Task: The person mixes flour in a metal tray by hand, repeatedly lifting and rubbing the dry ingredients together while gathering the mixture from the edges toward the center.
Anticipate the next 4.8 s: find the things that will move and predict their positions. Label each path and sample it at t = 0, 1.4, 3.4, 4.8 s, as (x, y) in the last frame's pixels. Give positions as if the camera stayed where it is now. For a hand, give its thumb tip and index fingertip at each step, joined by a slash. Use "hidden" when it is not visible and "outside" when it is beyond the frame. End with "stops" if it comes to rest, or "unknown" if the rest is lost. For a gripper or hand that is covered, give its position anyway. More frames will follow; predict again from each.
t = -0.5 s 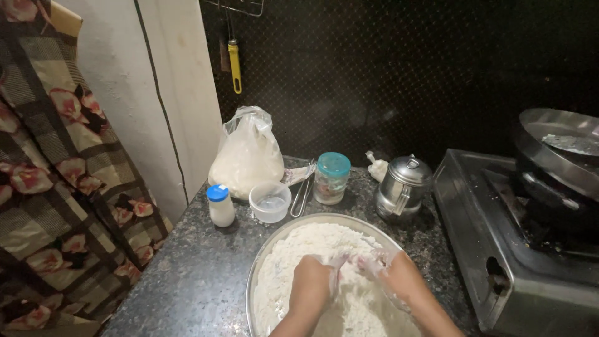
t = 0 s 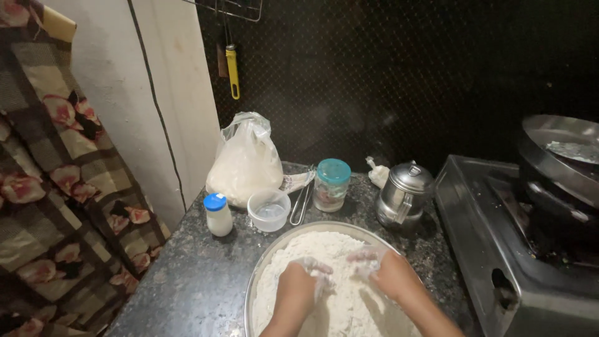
left hand: (324, 280)/(324, 274) (291, 268)/(296, 264) (317, 249)/(332, 250) (334, 272)/(339, 279)
right hand: (354, 276)/(352, 260) (348, 280)/(345, 286) (403, 274)/(378, 263) (368, 270)/(371, 271)

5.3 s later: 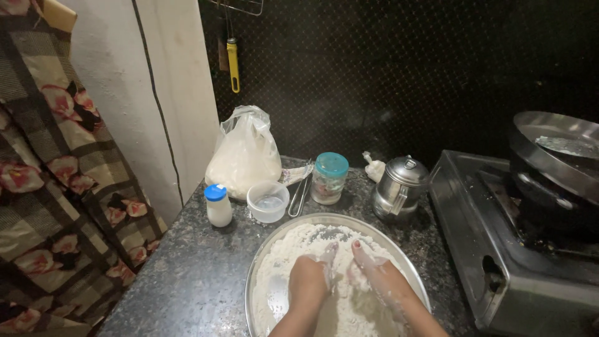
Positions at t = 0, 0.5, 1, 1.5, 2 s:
left hand: (324, 264)/(321, 270) (328, 265)/(326, 259) (277, 245)/(277, 242) (270, 243)/(275, 238) (316, 256)/(312, 245)
right hand: (356, 247)/(355, 277) (346, 259)/(350, 254) (299, 243)/(299, 230) (292, 281)/(286, 271) (364, 254)/(360, 253)

